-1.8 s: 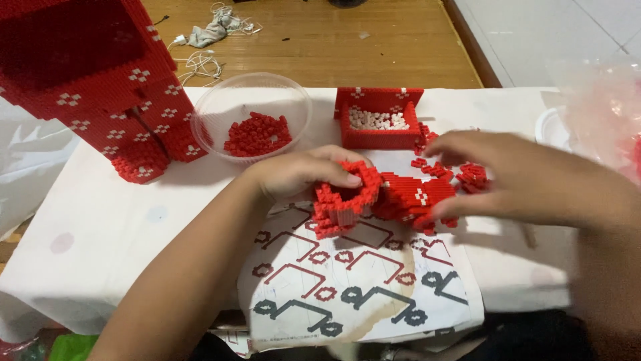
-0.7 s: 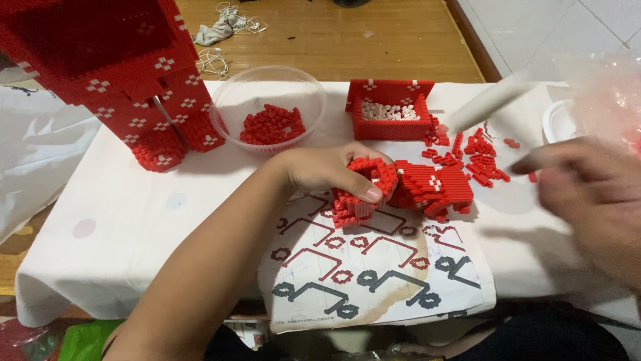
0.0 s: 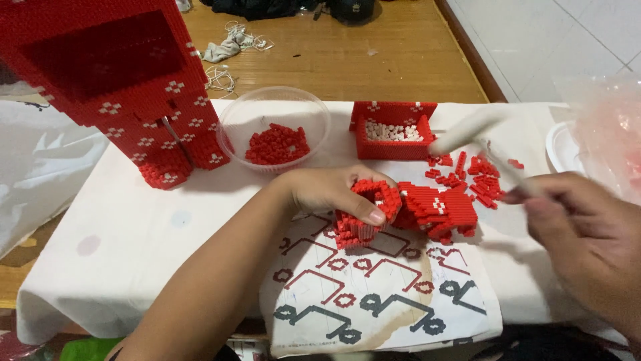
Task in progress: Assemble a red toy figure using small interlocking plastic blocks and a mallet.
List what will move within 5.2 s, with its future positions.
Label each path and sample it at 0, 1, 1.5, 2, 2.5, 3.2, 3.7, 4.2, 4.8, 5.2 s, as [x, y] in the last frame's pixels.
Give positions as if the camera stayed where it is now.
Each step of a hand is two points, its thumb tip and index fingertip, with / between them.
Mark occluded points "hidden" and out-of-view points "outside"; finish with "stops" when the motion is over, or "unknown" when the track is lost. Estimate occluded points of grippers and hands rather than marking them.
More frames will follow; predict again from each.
hollow red block limb with white flower: [367, 213] [362, 188] [362, 162] [333, 124] [353, 135] [357, 138] [364, 137] stops
hollow red block limb with white rim spot: [437, 212] [437, 212] [418, 210] [433, 103] [435, 133] [424, 141] [433, 141] stops
small white mallet: [493, 157] [527, 176] [533, 190] stops
left hand: [382, 221]/[380, 218] [371, 169]/[383, 176] [297, 136]/[383, 154] [280, 80]/[342, 106] [333, 125]/[361, 120] [336, 131]/[361, 123] [334, 133]/[365, 122] [342, 134]/[369, 124] [342, 125]/[370, 124] [339, 121]/[372, 122]
right hand: [535, 198]/[508, 194] [553, 197]/[564, 216] [396, 238]/[406, 177] [422, 129]/[437, 84] [417, 177]/[453, 116] [408, 182]/[432, 120] [415, 178]/[440, 116] [416, 176]/[443, 115] [412, 175]/[439, 116] [412, 176]/[438, 117]

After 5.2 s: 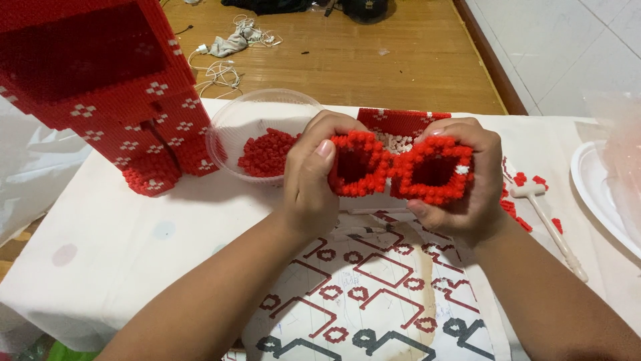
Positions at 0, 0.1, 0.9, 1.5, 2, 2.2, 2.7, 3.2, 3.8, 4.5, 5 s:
hollow red block limb with white flower: [358, 163] [358, 164] [357, 162] [356, 160] [362, 158] [362, 159] [362, 159] [330, 124] [320, 103] [344, 139] [345, 138]
hollow red block limb with white rim spot: [432, 170] [432, 171] [431, 169] [434, 168] [438, 164] [437, 165] [437, 164] [437, 178] [441, 222] stops
left hand: [328, 144]/[368, 142] [329, 145]/[368, 141] [334, 138]/[365, 139] [328, 138]/[364, 137] [338, 147]/[371, 136] [337, 145]/[371, 137] [333, 147]/[370, 137] [288, 106]/[328, 112] [248, 108]/[349, 84] [308, 126]/[366, 112] [369, 158]/[349, 127]
right hand: [412, 203]/[443, 138] [412, 203]/[443, 138] [409, 201]/[444, 123] [412, 199]/[452, 119] [417, 198]/[455, 117] [417, 198]/[454, 117] [419, 195]/[450, 119] [437, 202]/[410, 144] [416, 186]/[416, 197] [438, 197]/[448, 209] [482, 229]/[481, 222]

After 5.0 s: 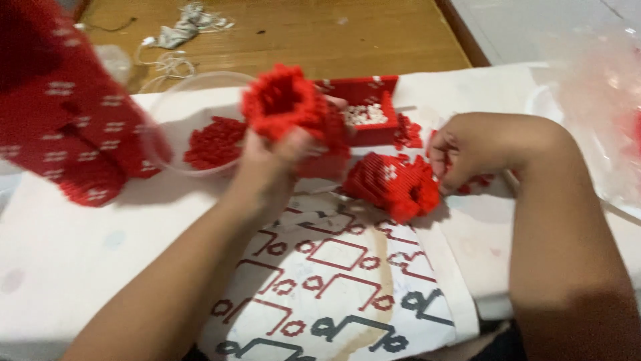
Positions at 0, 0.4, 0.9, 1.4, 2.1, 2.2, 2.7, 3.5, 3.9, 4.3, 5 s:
hollow red block limb with white flower: [293, 115] [306, 141] [334, 163] [334, 175] [332, 172] [334, 174] [337, 178] [337, 175] [333, 172] [334, 175] [327, 178]
small red block: hidden hidden [392, 177] [361, 193] [361, 200] [362, 202] [367, 206] [368, 204] [363, 199] [362, 204] [352, 208]
left hand: [315, 133]/[301, 103] [354, 192]/[319, 104] [359, 199]/[335, 123] [338, 238]/[334, 128] [334, 220]/[331, 125] [331, 232]/[333, 124] [336, 177]/[335, 127] [343, 195]/[336, 128] [333, 213]/[330, 126] [330, 211]/[333, 128] [316, 213]/[329, 132]
right hand: [452, 190]/[450, 183] [454, 173]/[447, 181] [381, 191]/[400, 165] [365, 212]/[359, 193] [376, 226]/[370, 202] [373, 227]/[366, 204] [387, 231]/[378, 212] [385, 227]/[379, 210] [371, 214]/[373, 205] [375, 235]/[371, 210] [359, 238]/[357, 214]

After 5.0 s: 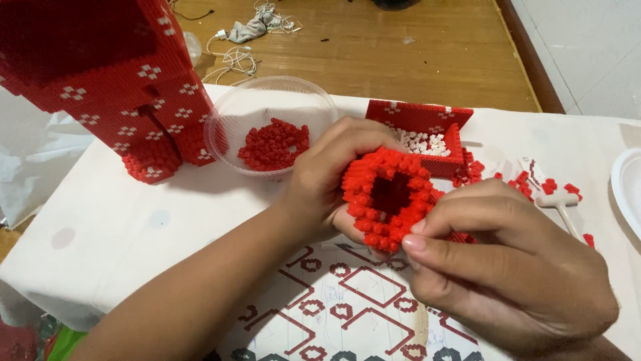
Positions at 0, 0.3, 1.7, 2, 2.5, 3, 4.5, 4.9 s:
hollow red block limb with white flower: [388, 197] [393, 198] [393, 188] [402, 190] [413, 200] [420, 196] [397, 181] [406, 196]
left hand: [374, 230]/[396, 150] [380, 242]/[399, 153] [383, 240]/[396, 144] [396, 201]/[423, 138] [423, 178]/[428, 201] [431, 179]/[430, 199] [377, 153]/[428, 154] [382, 172]/[413, 186]
right hand: [411, 265]/[414, 240] [416, 254]/[418, 247] [415, 221]/[421, 234] [417, 230]/[439, 177] [437, 204]/[450, 170] [440, 206]/[458, 172] [394, 208]/[403, 169] [390, 237]/[410, 135]

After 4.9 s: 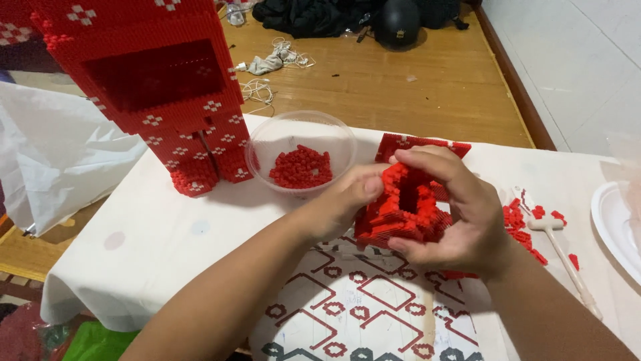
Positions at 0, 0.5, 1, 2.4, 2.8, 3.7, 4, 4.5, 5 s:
hollow red block limb with white flower: [403, 206] [414, 191] [425, 189] [380, 187] [383, 199] [424, 245] [426, 238] [439, 232] [433, 217]
left hand: [383, 183]/[408, 199] [396, 197]/[421, 158] [394, 176]/[411, 157] [379, 239]/[372, 136] [401, 281]/[358, 130] [431, 303]/[399, 169] [432, 308]/[388, 155] [431, 293]/[410, 170] [426, 279]/[400, 149]
right hand: [389, 242]/[406, 156] [392, 257]/[429, 146] [387, 225]/[427, 150] [401, 243]/[414, 153] [403, 265]/[406, 149] [497, 276]/[438, 176] [508, 290]/[446, 174] [535, 287]/[460, 178] [516, 296]/[454, 157]

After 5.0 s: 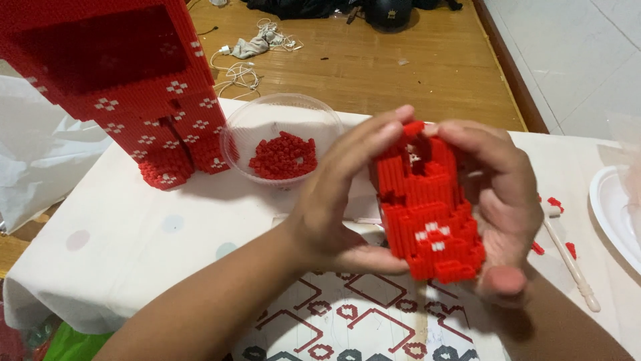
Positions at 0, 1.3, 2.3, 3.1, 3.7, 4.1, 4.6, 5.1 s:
hollow red block limb with white flower: [427, 206] [353, 184] [422, 181] [397, 155] [350, 131] [348, 132] [372, 155] [349, 164]
hollow red block limb with white rim spot: [446, 234] [446, 234] [446, 234] [446, 234] [430, 226] [465, 152] [466, 140] [449, 153]
left hand: [419, 272]/[390, 131] [334, 195]/[362, 109] [418, 220]/[421, 128] [378, 174]/[401, 124] [314, 126]/[360, 123] [324, 136]/[367, 118] [346, 158]/[380, 123] [320, 138]/[375, 143]
right hand: [520, 293]/[449, 140] [356, 233]/[399, 146] [487, 162]/[407, 135] [466, 151]/[422, 120] [419, 251]/[440, 221] [453, 182]/[449, 117] [423, 174]/[491, 109] [413, 213]/[461, 115]

